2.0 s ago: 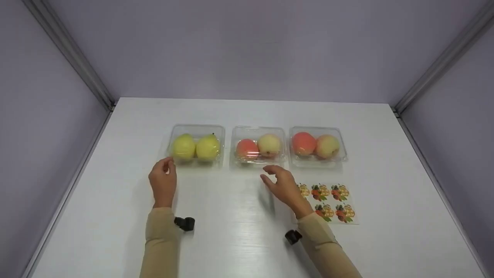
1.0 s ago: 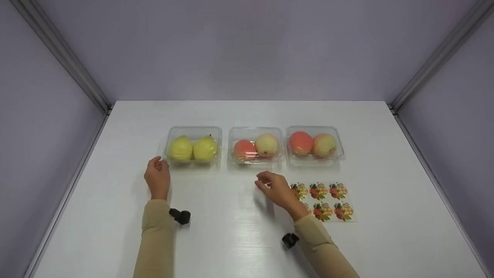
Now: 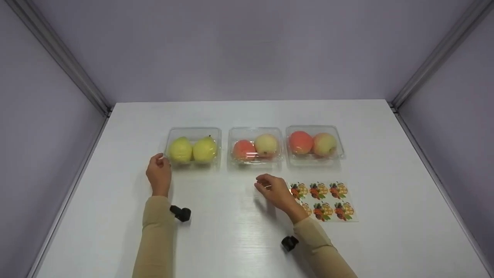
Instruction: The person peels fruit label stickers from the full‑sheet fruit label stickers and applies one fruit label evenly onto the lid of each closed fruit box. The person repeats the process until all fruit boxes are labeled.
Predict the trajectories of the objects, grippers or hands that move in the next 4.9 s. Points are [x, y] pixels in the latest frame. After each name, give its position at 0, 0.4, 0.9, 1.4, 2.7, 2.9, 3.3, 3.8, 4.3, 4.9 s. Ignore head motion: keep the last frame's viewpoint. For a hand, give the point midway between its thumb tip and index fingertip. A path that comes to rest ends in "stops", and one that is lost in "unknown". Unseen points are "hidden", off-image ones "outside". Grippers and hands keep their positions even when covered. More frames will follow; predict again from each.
clear plastic box of two yellow-green pears: [194, 148] [193, 149] [192, 151] [192, 155] [191, 169] [192, 169] [192, 169] [192, 170] [194, 173] [195, 178]
left hand: [166, 155] [166, 156] [165, 159] [164, 164] [160, 176] [160, 171] [163, 162] [164, 163] [166, 167] [166, 171]
right hand: [256, 181] [255, 181] [254, 184] [251, 187] [244, 190] [243, 190] [243, 191] [241, 192] [236, 195] [227, 196]

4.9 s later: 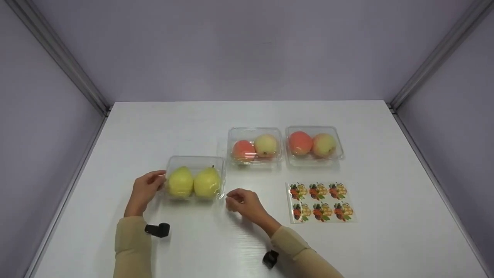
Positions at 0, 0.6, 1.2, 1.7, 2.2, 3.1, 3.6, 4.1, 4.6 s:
clear plastic box of two yellow-green pears: [195, 178] [197, 183] [200, 185] [203, 186] [210, 188] [220, 188] [225, 188] [231, 188] [236, 188]
left hand: [167, 172] [169, 176] [172, 180] [176, 183] [183, 184] [193, 184] [197, 184] [203, 185] [207, 185]
right hand: [228, 197] [225, 198] [229, 198] [234, 200] [240, 200] [252, 199] [257, 199] [263, 199] [268, 199]

